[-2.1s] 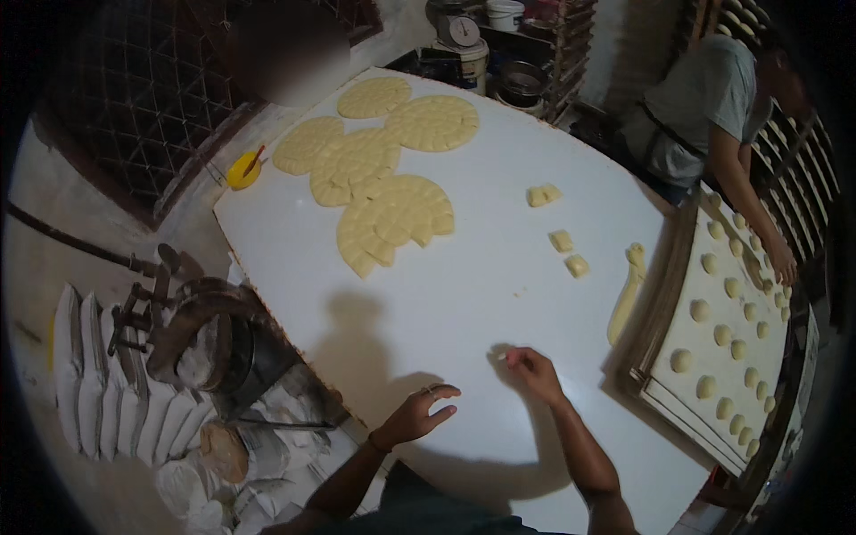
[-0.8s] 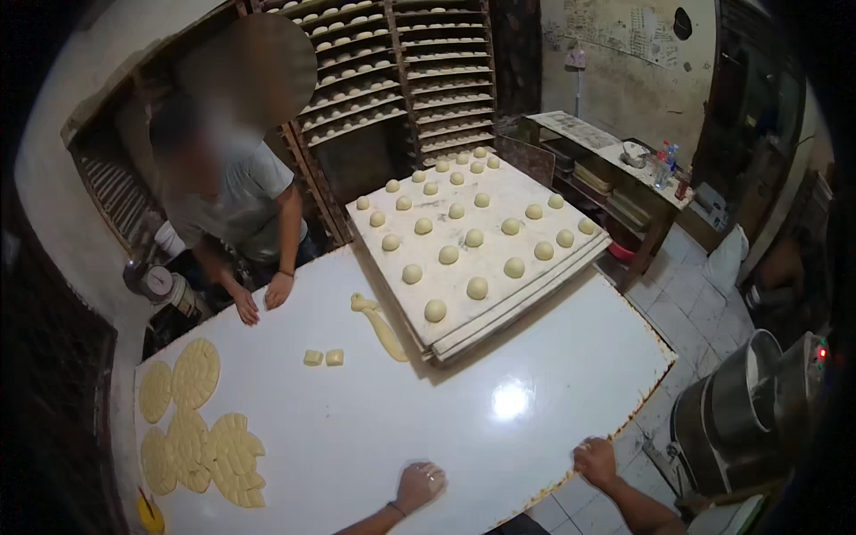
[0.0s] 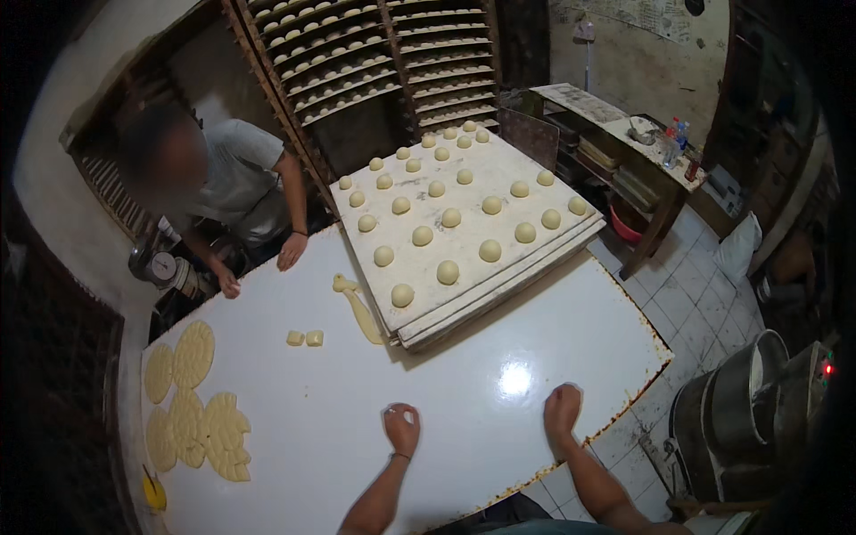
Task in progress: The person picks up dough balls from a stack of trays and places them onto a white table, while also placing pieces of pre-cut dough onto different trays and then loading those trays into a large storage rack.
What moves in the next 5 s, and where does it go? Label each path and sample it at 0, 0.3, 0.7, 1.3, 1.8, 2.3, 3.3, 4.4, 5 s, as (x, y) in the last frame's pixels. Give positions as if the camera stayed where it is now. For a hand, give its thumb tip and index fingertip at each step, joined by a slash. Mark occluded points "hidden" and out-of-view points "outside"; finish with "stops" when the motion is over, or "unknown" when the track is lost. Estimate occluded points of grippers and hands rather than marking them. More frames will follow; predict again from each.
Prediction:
pale dough ball: hidden hidden hidden (601, 400) (513, 148) (516, 152) hidden hidden hidden
pale dough ball: hidden hidden hidden (382, 416) (328, 311) (480, 188) hidden hidden hidden
left hand: (414, 419)/(411, 421) (393, 417)/(392, 419) (408, 421)/(408, 422) (388, 416)/(385, 414) (367, 281)/(356, 274) (495, 162)/(483, 145) outside (420, 466)/(415, 464) (415, 437)/(412, 438)
right hand: (555, 405)/(556, 406) (560, 414)/(561, 412) (536, 427)/(538, 426) (615, 389)/(607, 386) (515, 162)/(511, 150) (670, 234)/(666, 234) (245, 414)/(255, 404) (515, 448)/(518, 441) (523, 413)/(524, 410)

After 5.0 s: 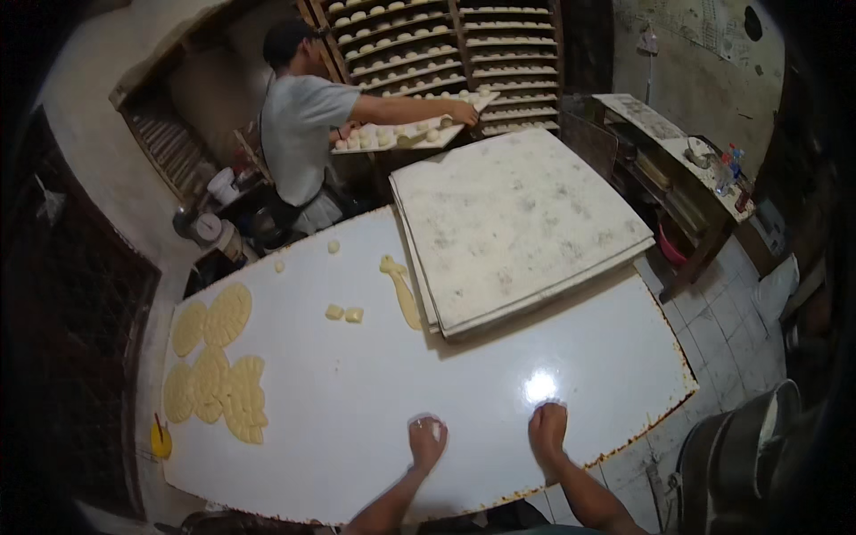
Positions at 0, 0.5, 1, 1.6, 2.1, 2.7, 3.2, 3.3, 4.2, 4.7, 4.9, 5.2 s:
pale dough ball: hidden hidden hidden (559, 417) (509, 283) stops
pale dough ball: hidden hidden hidden (382, 435) (440, 332) (461, 297) stops
pale dough ball: hidden hidden hidden hidden hidden hidden (264, 357) (275, 363) (533, 442) (557, 449) (569, 452) hidden
left hand: (436, 426)/(432, 427) (403, 438)/(402, 436) (409, 434)/(408, 433) (390, 434)/(387, 433) (444, 338)/(438, 323) (363, 450)/(354, 435) (298, 498)/(295, 493) (295, 496)/(293, 490) (427, 466)/(425, 459) (405, 395)/(405, 393) (401, 424)/(399, 424) (428, 437)/(426, 437)
right hand: (545, 419)/(547, 416) (569, 436)/(569, 436) (552, 438)/(554, 437) (566, 409)/(557, 408) (528, 293)/(531, 259) (387, 431)/(389, 429) (263, 365)/(266, 353) (274, 369)/(278, 360) (516, 451)/(520, 444) (579, 410)/(582, 410) (565, 440)/(568, 441) (535, 446)/(537, 448)

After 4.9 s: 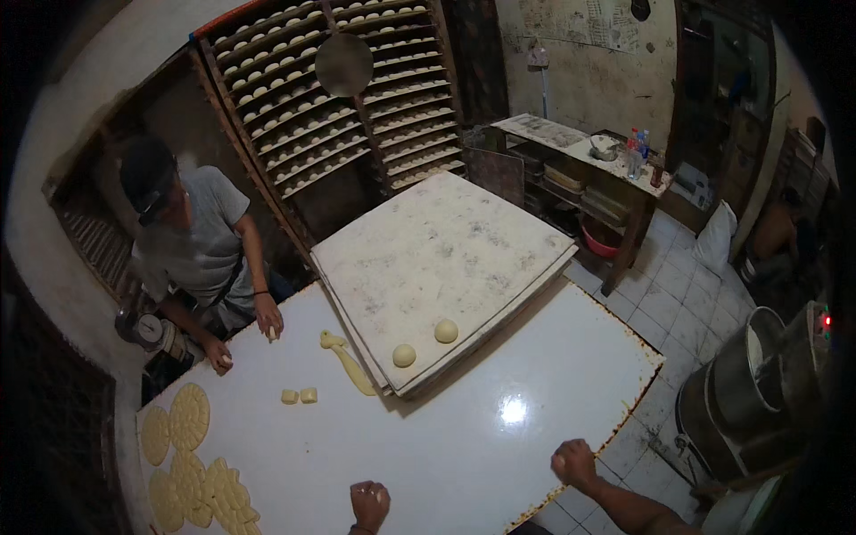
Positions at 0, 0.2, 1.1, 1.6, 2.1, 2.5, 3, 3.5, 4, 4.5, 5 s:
pale dough ball: (558, 461) hidden hidden (558, 393) (507, 281) (503, 282) (502, 283) (508, 277) stops
pale dough ball: hidden hidden hidden (395, 512) (368, 485) (480, 304) stops
pale dough ball: hidden hidden hidden hidden hidden hidden hidden hidden (250, 492) (546, 441) hidden
left hand: (387, 488)/(384, 488) (416, 492)/(415, 492) (372, 471)/(373, 474) (390, 502)/(387, 504) (357, 486)/(350, 484) (487, 317)/(478, 297) (318, 517)/(303, 506) outside outside (436, 519)/(440, 508) (396, 464)/(392, 467)
right hand: (549, 453)/(553, 453) (522, 468)/(525, 469) (530, 444)/(535, 442) (564, 388)/(555, 382) (507, 299)/(502, 274) (575, 325)/(573, 314) (503, 281)/(497, 273) (376, 435)/(372, 426) (264, 494)/(266, 485) (582, 426)/(566, 425) (569, 422)/(571, 420)

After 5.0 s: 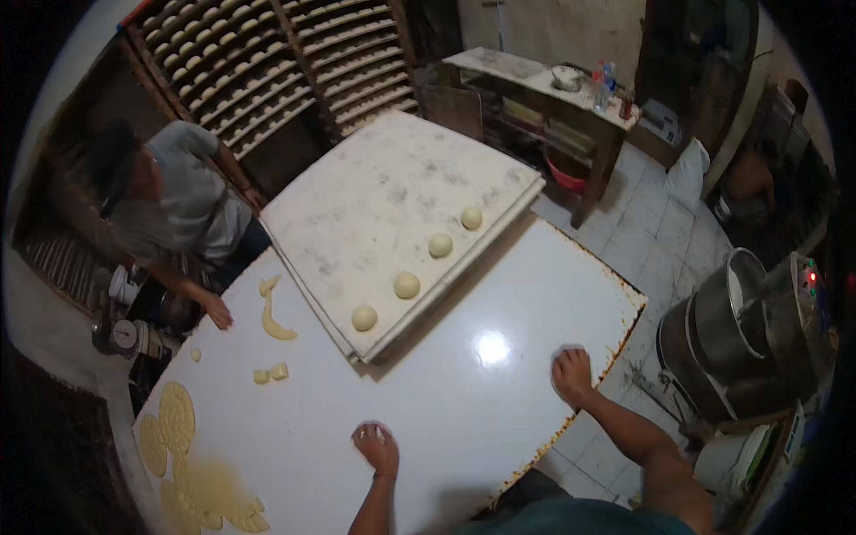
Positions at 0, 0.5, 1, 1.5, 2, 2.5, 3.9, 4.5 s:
pale dough ball: hidden hidden hidden hidden hidden (568, 315) (514, 172) (514, 172)
pale dough ball: hidden hidden hidden hidden hidden (355, 460) (494, 193) (494, 193)
left hand: (383, 427)/(380, 430) (410, 448)/(407, 450) (370, 431)/(371, 432) (383, 430)/(383, 433) (364, 448)/(364, 450) (348, 460)/(348, 462) (459, 464)/(437, 459) (315, 495)/(307, 492)
right hand: (554, 366)/(556, 364) (537, 379)/(538, 378) (549, 353)/(550, 355) (535, 367)/(536, 368) (548, 384)/(550, 385) (568, 318)/(556, 318) (499, 267)/(493, 271) (381, 433)/(381, 432)

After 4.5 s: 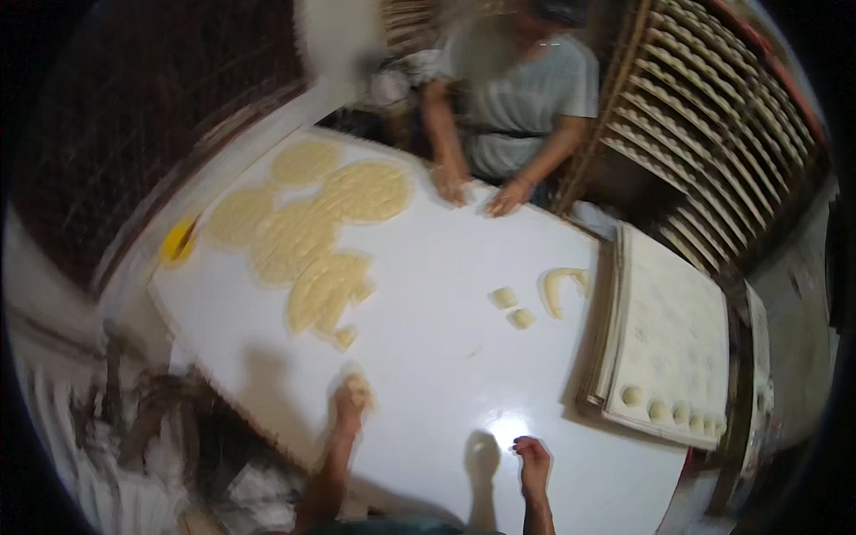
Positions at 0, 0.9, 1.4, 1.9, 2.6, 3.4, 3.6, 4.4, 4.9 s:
pale dough ball: (364, 397) hidden hidden hidden (571, 528) (656, 355) stops
pale dough ball: (356, 384) (450, 442) hidden hidden hidden (584, 360) (627, 339) (635, 346) (635, 346)
pale dough ball: hidden hidden hidden hidden hidden hidden hidden (345, 335) (466, 475)
pale dough ball: hidden hidden hidden hidden hidden hidden hidden (327, 330) (466, 450)
left hand: (368, 397)/(365, 386) (470, 443)/(468, 440) (484, 464)/(481, 459) (444, 424)/(446, 417) (453, 419)/(451, 418) (579, 361)/(577, 349) (622, 345)/(625, 329) (347, 332)/(325, 319) (456, 467)/(461, 457)
right hand: (516, 443)/(512, 441) (567, 521)/(571, 520) (564, 507)/(566, 507) (577, 514)/(577, 514) (575, 525)/(577, 523) (667, 379)/(681, 362) (657, 436)/(662, 426) (464, 445)/(462, 435) (458, 479)/(466, 466)

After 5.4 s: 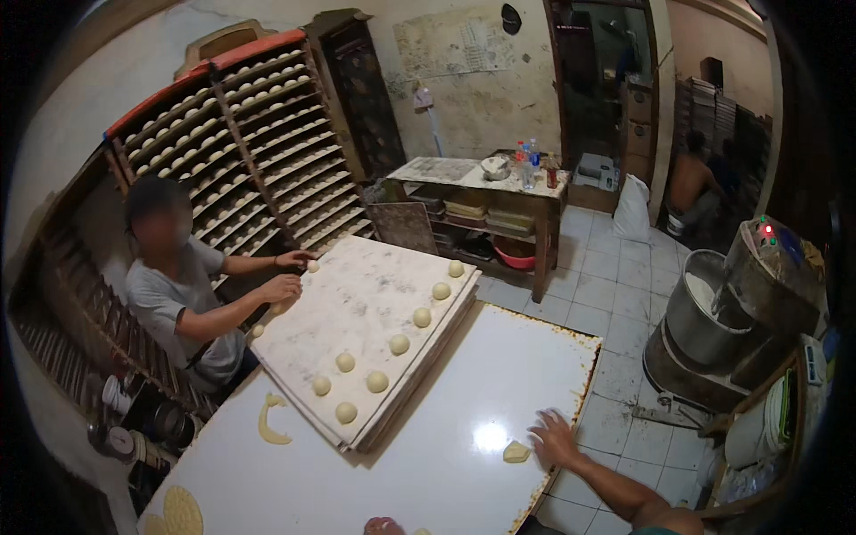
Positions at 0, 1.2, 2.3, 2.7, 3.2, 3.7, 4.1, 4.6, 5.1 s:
pale dough ball: (516, 452) hidden hidden (512, 484) (436, 321) (383, 307) stops
pale dough ball: hidden hidden hidden hidden outside (365, 330) stops
left hand: (391, 516)/(393, 514) (400, 505)/(398, 504) (385, 530)/(386, 531) outside outside (373, 333)/(366, 321) (358, 513)/(344, 507) outside outside
right hand: (531, 442)/(531, 429) (501, 437)/(504, 439) (502, 472)/(503, 472) (510, 489)/(508, 482) (438, 331)/(428, 311) (472, 302)/(469, 289) (472, 435)/(469, 432) outside outside

